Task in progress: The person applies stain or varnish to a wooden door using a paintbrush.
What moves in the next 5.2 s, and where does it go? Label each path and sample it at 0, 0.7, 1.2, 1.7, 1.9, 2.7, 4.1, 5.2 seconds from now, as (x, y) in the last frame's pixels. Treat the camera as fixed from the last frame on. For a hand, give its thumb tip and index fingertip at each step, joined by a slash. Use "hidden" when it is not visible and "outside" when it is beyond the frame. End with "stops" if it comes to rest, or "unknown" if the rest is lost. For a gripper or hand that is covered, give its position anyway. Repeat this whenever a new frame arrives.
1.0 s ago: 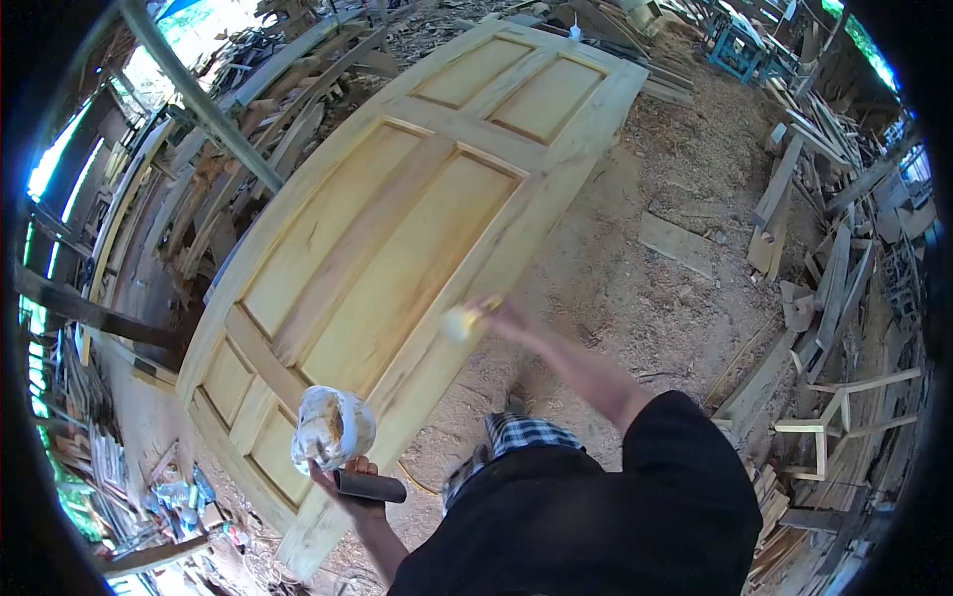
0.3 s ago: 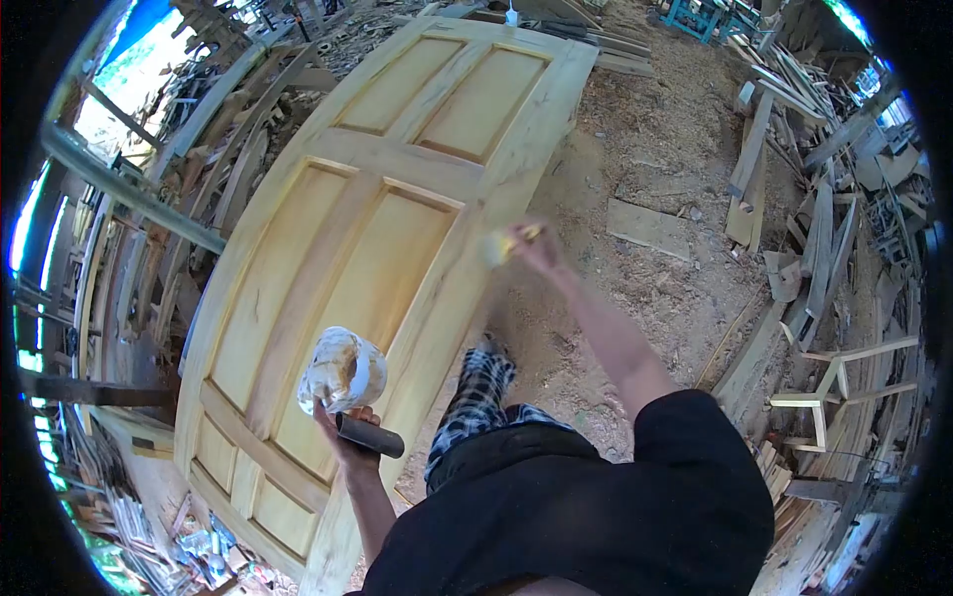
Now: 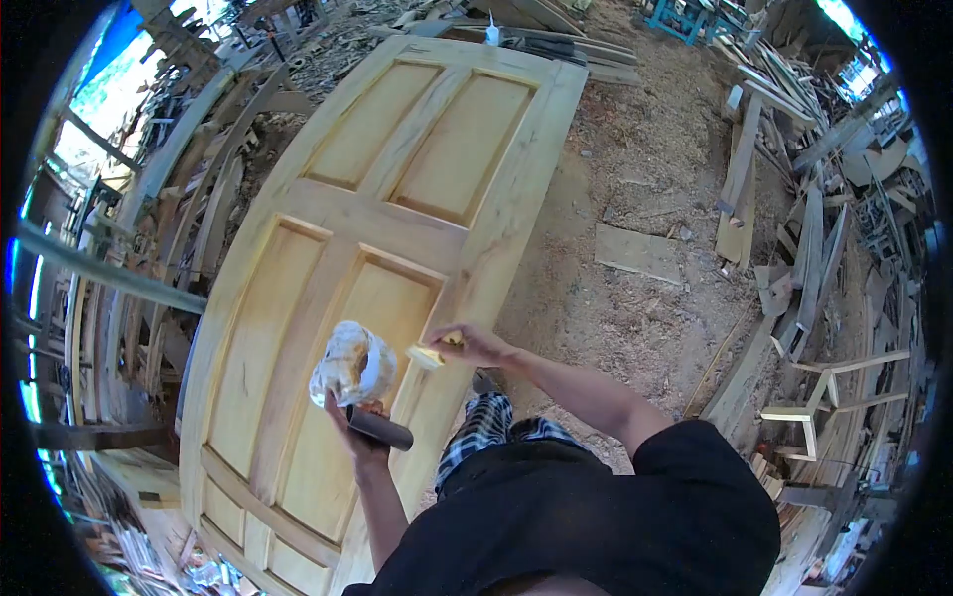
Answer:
yellow-handled paintbrush: (435, 352) (477, 222) (513, 192) (536, 125) (543, 132) (546, 54) (583, 166) (553, 124)
white plastic varnish container: (354, 367) (387, 245) (464, 167) (439, 156) (439, 134) (492, 87) (556, 226) (632, 407)
dark sandpaper roll: (380, 428) (421, 304) (493, 213) (471, 199) (473, 174) (530, 109) (607, 247) (667, 390)
left hand: (324, 394)/(351, 381) (361, 265)/(383, 265) (441, 170)/(451, 182) (421, 164)/(432, 174) (424, 140)/(427, 152) (486, 88)/(498, 101) (571, 222)/(538, 262) (649, 422)/(636, 414)
right hand: (446, 336)/(438, 330) (485, 214)/(478, 213) (520, 183)/(513, 182) (546, 122)/(540, 120) (556, 125)/(548, 122) (552, 49)/(550, 50) (585, 152)/(579, 154) (545, 127)/(541, 126)

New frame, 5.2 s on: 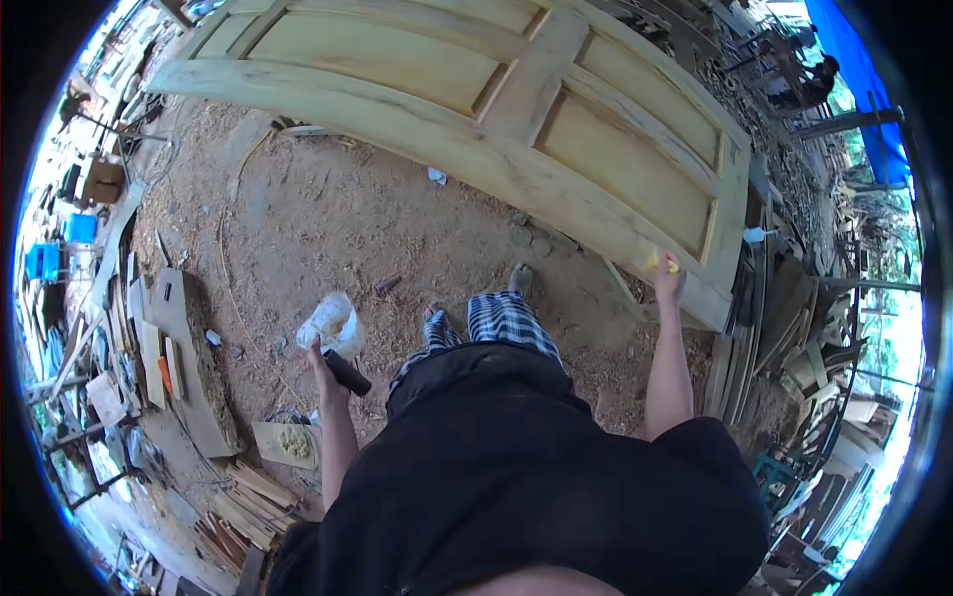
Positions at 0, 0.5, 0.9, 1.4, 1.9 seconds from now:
yellow-handled paintbrush: (660, 264) (536, 174) (735, 293) (542, 166) (399, 183)
white plastic varnish container: (332, 326) (373, 367) (413, 282) (395, 335) (394, 402)
dark sandpaper roll: (347, 372) (367, 388) (413, 321) (426, 365) (424, 405)
left hand: (311, 340)/(326, 335) (362, 307)/(379, 310) (388, 279)/(403, 282) (383, 344)/(390, 330) (368, 404)/(376, 391)
right hand: (656, 253)/(657, 250) (550, 184)/(544, 176) (721, 295)/(722, 296) (557, 179)/(557, 181) (418, 174)/(411, 176)

